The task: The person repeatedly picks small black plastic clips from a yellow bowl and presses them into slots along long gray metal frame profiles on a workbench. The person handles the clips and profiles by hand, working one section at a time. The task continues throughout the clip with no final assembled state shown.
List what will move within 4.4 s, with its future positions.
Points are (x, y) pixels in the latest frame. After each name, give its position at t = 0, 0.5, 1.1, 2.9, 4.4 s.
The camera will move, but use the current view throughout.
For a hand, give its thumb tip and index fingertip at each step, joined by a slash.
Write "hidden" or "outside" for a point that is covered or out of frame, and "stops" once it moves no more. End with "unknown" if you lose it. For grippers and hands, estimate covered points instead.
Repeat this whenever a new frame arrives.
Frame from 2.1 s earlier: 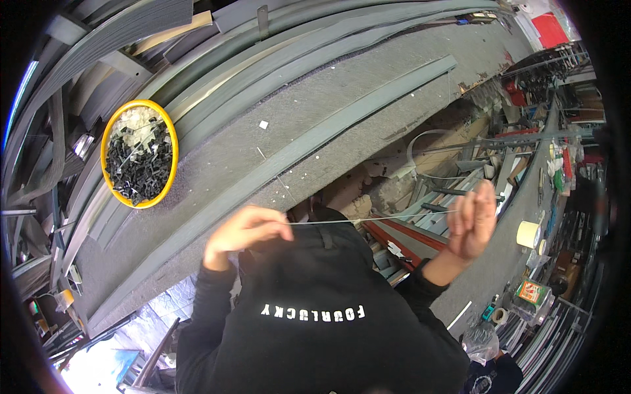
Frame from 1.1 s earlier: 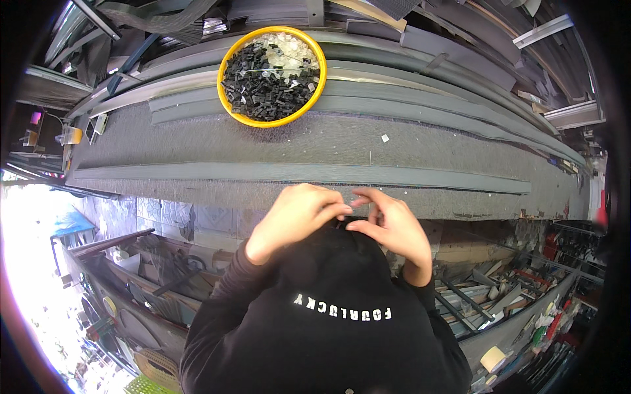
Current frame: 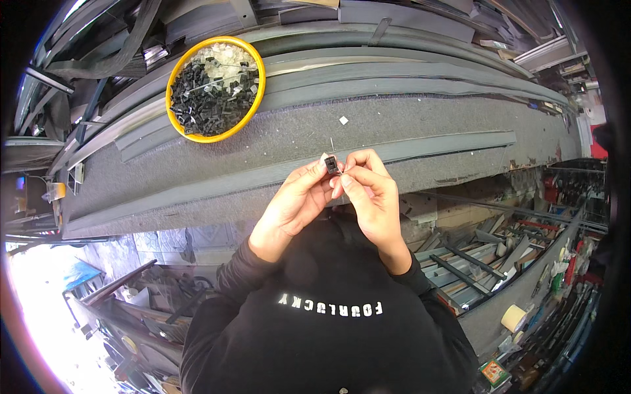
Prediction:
thin pale cord: (345, 175) (342, 181) (348, 192) (313, 199) (363, 73)
small black plastic clip: (332, 165) (339, 176) (344, 192) (354, 205) (354, 186)
left hand: (319, 162)/(336, 163) (330, 172)/(339, 171) (341, 183)/(341, 181) (282, 198)/(278, 197) (349, 158)/(344, 153)
right hand: (340, 182)/(335, 189) (340, 186)/(335, 196) (357, 183)/(342, 188) (343, 207)/(345, 204) (368, 59)/(367, 62)

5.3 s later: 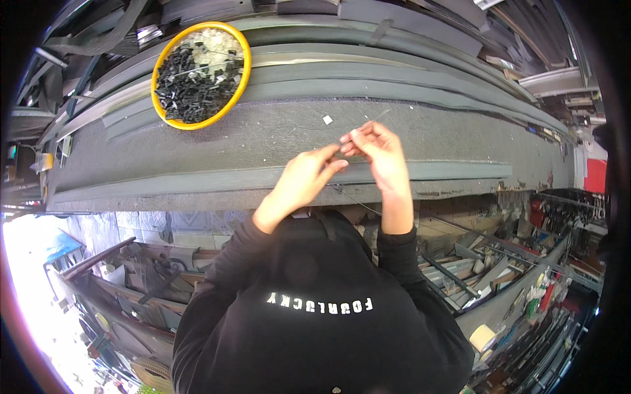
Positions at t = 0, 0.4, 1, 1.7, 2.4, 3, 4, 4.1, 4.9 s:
thin pale cord: (357, 138) (369, 132) (353, 142) (342, 160) (344, 167) (342, 167) (329, 156) (328, 157) (326, 163)
left hand: (337, 162)/(337, 153) (204, 107)/(206, 95) (199, 51)/(198, 38) (221, 36)/(211, 35) (210, 37)/(207, 32) (214, 35)/(211, 30) (297, 144)/(314, 144) (297, 146)/(314, 146) (299, 150)/(317, 150)
right hand: (359, 133)/(357, 134) (374, 127)/(383, 123) (378, 139)/(375, 143) (356, 151)/(347, 146) (357, 159)/(348, 155) (352, 167)/(350, 155) (326, 168)/(331, 167) (323, 170)/(329, 169) (323, 172)/(329, 173)

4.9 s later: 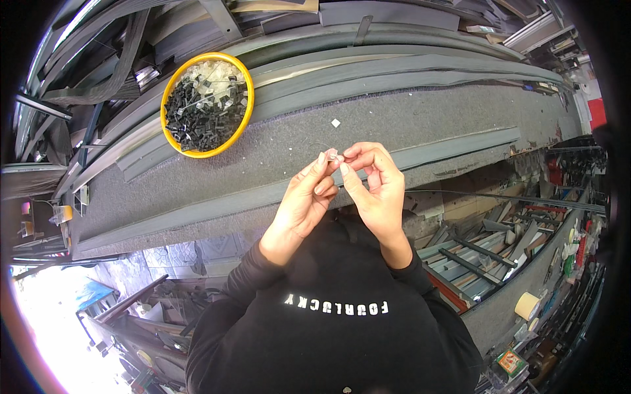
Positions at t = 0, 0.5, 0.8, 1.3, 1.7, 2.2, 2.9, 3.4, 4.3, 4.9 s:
thin pale cord: (343, 161) (343, 161) (341, 164) (330, 167) (338, 180) (340, 178) (346, 173) (348, 172) (343, 177) (339, 176)
left hand: (315, 155)/(332, 152) (318, 157)/(335, 154) (326, 163)/(338, 159) (334, 173)/(332, 152) (334, 190)/(337, 182) (333, 180)/(334, 175) (335, 173)/(334, 166) (337, 176)/(337, 170) (327, 175)/(347, 181) (322, 172)/(324, 164)
right hand: (342, 169)/(347, 169) (342, 169)/(347, 169) (342, 170)/(346, 165) (337, 178)/(334, 173) (340, 184)/(337, 186) (340, 182)/(342, 184) (357, 176)/(348, 173) (355, 172)/(345, 168) (355, 185)/(350, 172) (347, 185)/(350, 183)

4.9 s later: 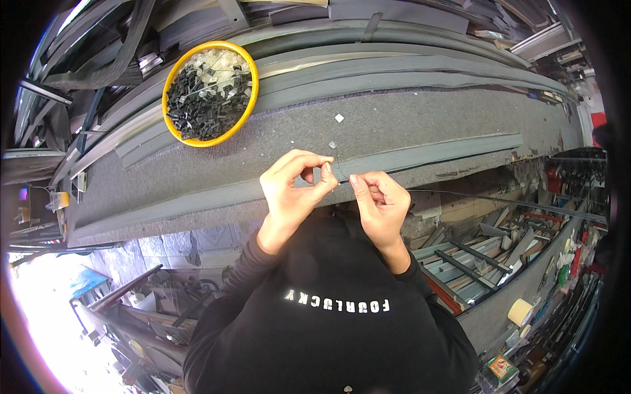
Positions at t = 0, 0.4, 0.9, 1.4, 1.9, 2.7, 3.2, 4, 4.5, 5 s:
thin pale cord: (341, 171) (340, 173) (347, 176) (342, 176) (343, 185) (341, 172) (344, 177) (349, 177) (347, 183) (349, 190)
left hand: (325, 166)/(327, 159) (332, 176)/(337, 165) (341, 184)/(345, 173) (326, 177)/(342, 183) (342, 200)/(342, 181) (320, 171)/(320, 179) (323, 163)/(338, 167) (345, 183)/(347, 174) (334, 192)/(344, 190) (346, 199)/(348, 182)
right hand: (349, 181)/(353, 178) (342, 181)/(341, 173) (350, 178)/(345, 178) (346, 185)/(348, 183) (344, 197)/(348, 197) (350, 186)/(343, 181) (354, 188)/(347, 182) (358, 176)/(353, 175) (352, 183)/(353, 186) (348, 194)/(351, 197)

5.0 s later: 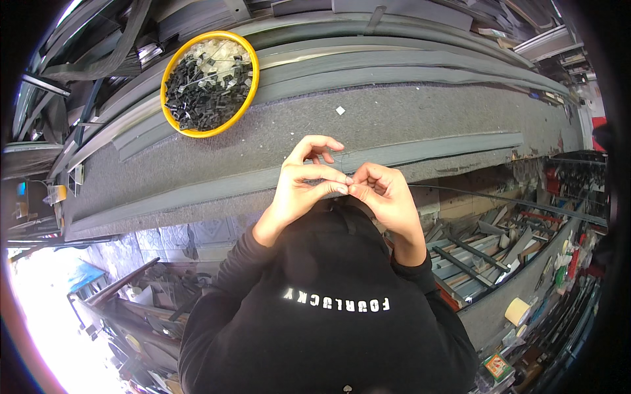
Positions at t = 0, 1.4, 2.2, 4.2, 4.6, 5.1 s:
long gray frame profile: (278, 177) (278, 177) (278, 177) (347, 164) (345, 168) (330, 177)
thin pale cord: (350, 182) (390, 186) (412, 267) (369, 181) (362, 183) (350, 194)
small black plastic clip: hidden (364, 182) (352, 173) (353, 181) (347, 184) hidden
left hand: (346, 192)/(348, 174) (337, 172)/(336, 151) (326, 182)/(346, 171) (348, 190)/(343, 177) (350, 198)/(348, 182) (341, 167)/(335, 155)
right hand: (348, 186)/(351, 190) (371, 193)/(375, 193) (453, 352)/(456, 346) (359, 182)/(355, 182) (356, 174)/(355, 175) (352, 196)/(350, 202)

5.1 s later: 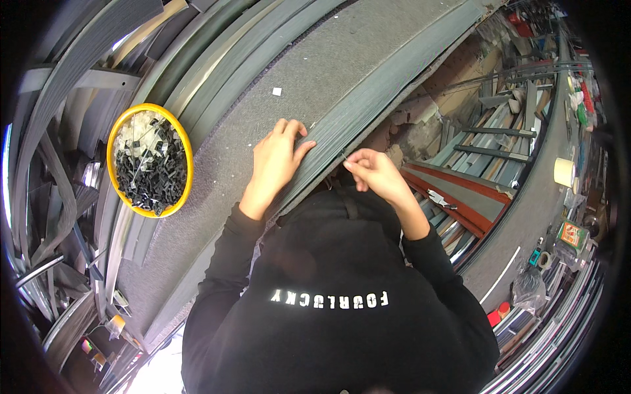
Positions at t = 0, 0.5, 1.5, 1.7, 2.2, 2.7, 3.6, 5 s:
long gray frame profile: (311, 161) (311, 156) (313, 151) (309, 148) (309, 155) (317, 147) (299, 167) (315, 126)
small clear plastic clip: hidden (314, 126) (314, 126) (321, 129) (327, 135) (323, 145) hidden hidden
left hand: (315, 142)/(302, 135) (305, 135)/(301, 134) (308, 144)/(306, 134) (315, 145)/(309, 127) (322, 139)/(318, 135) (326, 150)/(323, 136) (292, 192)/(275, 163) unknown
right hand: (345, 161)/(347, 166) (345, 139)/(349, 130) (324, 125)/(316, 127) (325, 127)/(321, 132) (332, 131)/(326, 135) (328, 131)/(330, 131) (357, 172)/(356, 171) (337, 125)/(337, 116)

